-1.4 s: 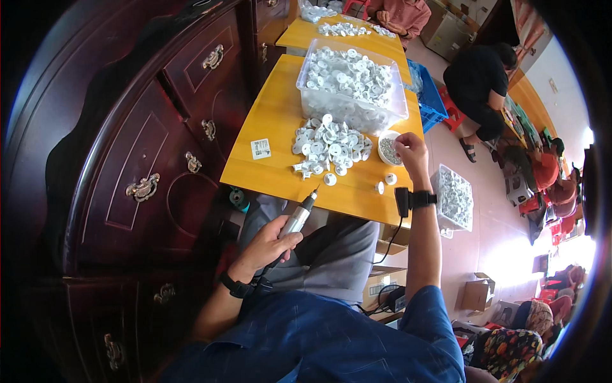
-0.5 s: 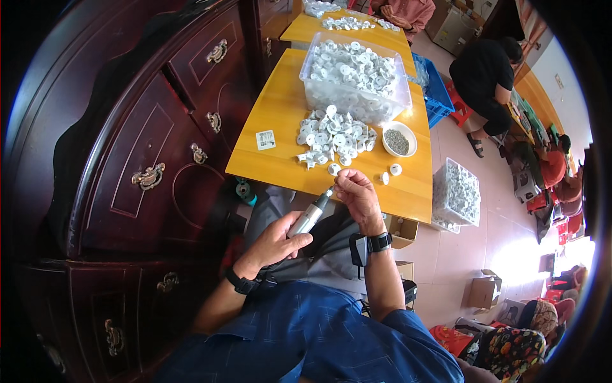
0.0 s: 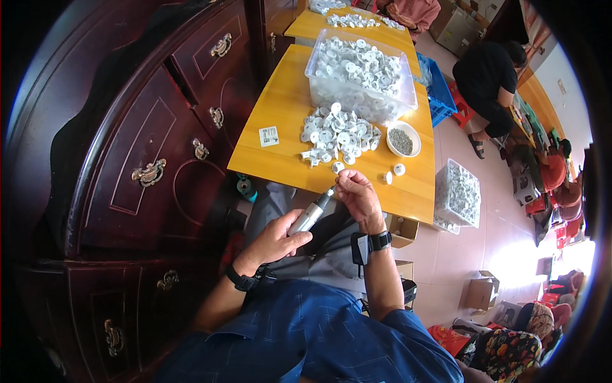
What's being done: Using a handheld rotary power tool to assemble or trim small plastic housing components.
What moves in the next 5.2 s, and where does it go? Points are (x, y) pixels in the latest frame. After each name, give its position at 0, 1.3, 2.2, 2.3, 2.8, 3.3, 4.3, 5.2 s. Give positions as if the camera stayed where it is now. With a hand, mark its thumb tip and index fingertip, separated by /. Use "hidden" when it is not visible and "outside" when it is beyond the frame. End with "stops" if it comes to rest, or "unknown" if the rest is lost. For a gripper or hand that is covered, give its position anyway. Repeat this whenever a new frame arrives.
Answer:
white round plastic housing: (338, 167) (337, 172) (349, 176) (347, 177) (346, 177) (345, 177) (344, 180) (402, 181)
left hand: (311, 235)/(311, 219) (303, 227)/(302, 213) (318, 227)/(314, 212) (319, 227)/(314, 212) (320, 228)/(313, 214) (319, 226)/(313, 214) (318, 222)/(315, 216) (319, 229)/(314, 218)
right hand: (343, 177)/(342, 176) (333, 174)/(335, 164) (345, 176)/(344, 168) (343, 176)/(342, 169) (341, 176)/(340, 171) (340, 177)/(339, 171) (338, 180)/(339, 174) (420, 157)/(420, 151)

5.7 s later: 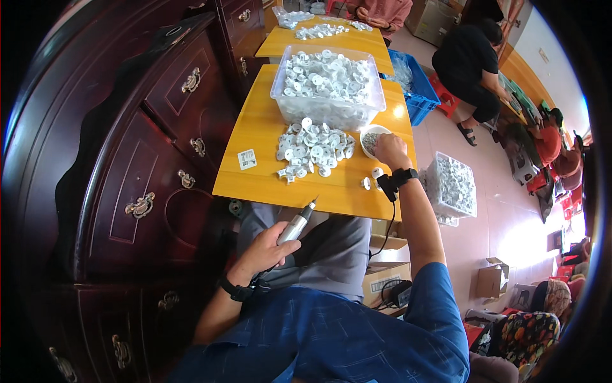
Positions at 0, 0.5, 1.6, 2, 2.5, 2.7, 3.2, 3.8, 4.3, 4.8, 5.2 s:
white round plastic housing: (324, 171) (324, 171) (324, 171) (324, 171) (324, 171) (324, 171) (327, 168) (334, 176) (323, 185) (319, 188) (320, 189)
right hand: (377, 147)/(379, 145) (377, 143)/(378, 143) (324, 183)/(323, 182) (323, 186)/(323, 183) (323, 187)/(322, 182) (320, 184)/(317, 179) (326, 173)/(329, 162) (330, 175)/(330, 171) (321, 183)/(321, 178) (317, 189)/(316, 184) (316, 189)/(316, 184)

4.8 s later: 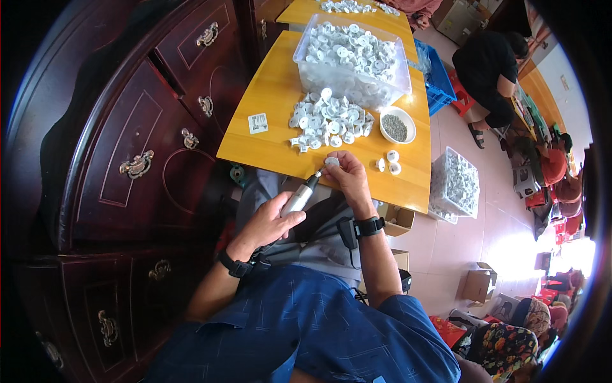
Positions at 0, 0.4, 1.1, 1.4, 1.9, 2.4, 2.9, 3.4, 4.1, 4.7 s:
white round plastic housing: (332, 163) (332, 163) (330, 165) (330, 166) (331, 167) hidden hidden hidden hidden (396, 173)
right hand: (329, 163)/(328, 158) (328, 163)/(328, 159) (326, 166)/(327, 161) (326, 167)/(326, 162) (326, 165)/(326, 161) (378, 163)/(375, 161) (395, 124)/(397, 119) (388, 128)/(391, 127) (393, 125)/(392, 124) (376, 131)/(378, 129)

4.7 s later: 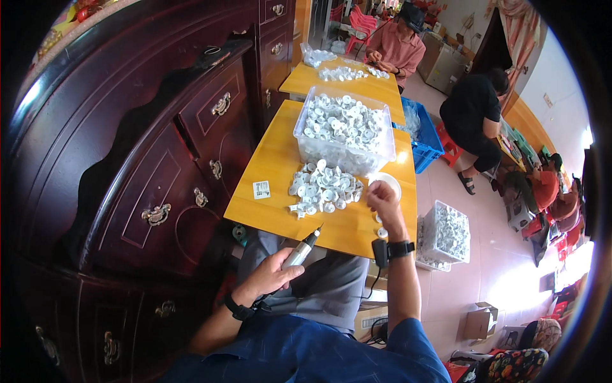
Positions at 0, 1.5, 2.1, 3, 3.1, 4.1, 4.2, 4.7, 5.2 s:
white round plastic housing: (329, 207) (329, 207) (329, 206) (326, 220) stops
right hand: (366, 195)/(368, 193) (331, 230)/(333, 226) (324, 208)/(324, 201) (322, 220)/(322, 212) (322, 221)/(322, 213) (319, 224)/(319, 219) (319, 224)/(319, 219) (318, 229)/(316, 219) (322, 224)/(322, 217)

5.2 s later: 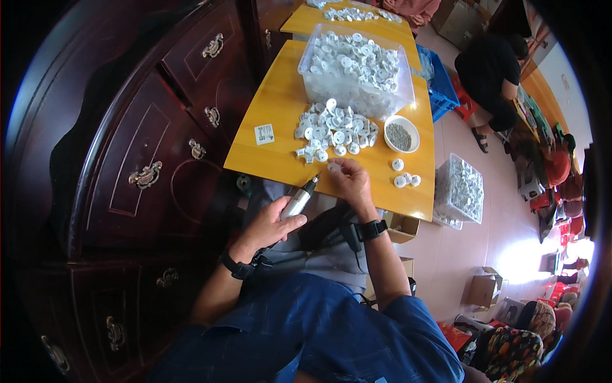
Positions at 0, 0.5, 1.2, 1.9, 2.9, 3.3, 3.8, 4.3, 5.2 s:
silver electric screwdriver: (297, 202) (279, 223) (276, 233) (270, 231) (269, 233) (269, 232) (268, 232) (271, 229) (269, 226)
white round plastic housing: (334, 169) (368, 171) stops
left hand: (305, 217)/(300, 208) (284, 241)/(282, 228) (277, 249)/(271, 234) (270, 245)/(269, 228) (271, 247)/(269, 228) (273, 247)/(269, 229) (271, 245)/(268, 230) (275, 243)/(270, 229) (274, 240)/(271, 227)
right hand: (332, 169)/(331, 161) (367, 169)/(367, 163) (353, 192)/(355, 187) (313, 225)/(314, 225) (304, 231)/(307, 230) (306, 229)/(310, 227) (307, 228)/(311, 227) (308, 231)/(312, 229) (325, 222)/(327, 220)

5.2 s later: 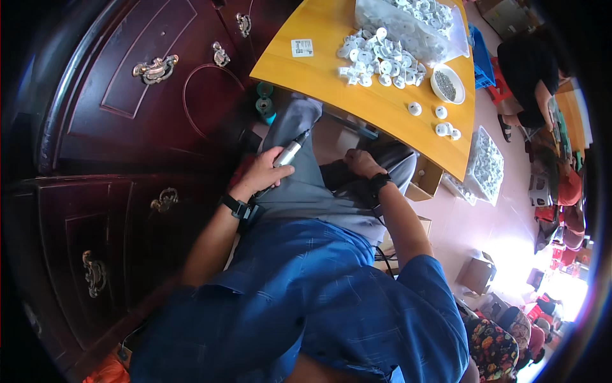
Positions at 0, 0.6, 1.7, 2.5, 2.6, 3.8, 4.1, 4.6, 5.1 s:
silver electric screwdriver: (289, 153) (291, 153) (286, 152) (286, 152) (286, 152) (296, 157) (308, 156) (315, 154) (316, 150)
left hand: (293, 170)/(291, 155) (296, 169)/(292, 156) (290, 167)/(289, 158) (290, 167)/(287, 156) (290, 167)/(287, 156) (298, 182)/(298, 157) (308, 180)/(310, 151) (311, 170)/(318, 161) (320, 173)/(321, 147)
right hand: (345, 162)/(347, 161) (346, 151)/(345, 159) (451, 79)/(452, 81) (445, 83)/(445, 85) (445, 83)/(445, 85) (402, 100)/(398, 99) (359, 109)/(356, 107) (357, 111)/(355, 107) (380, 91)/(382, 85)

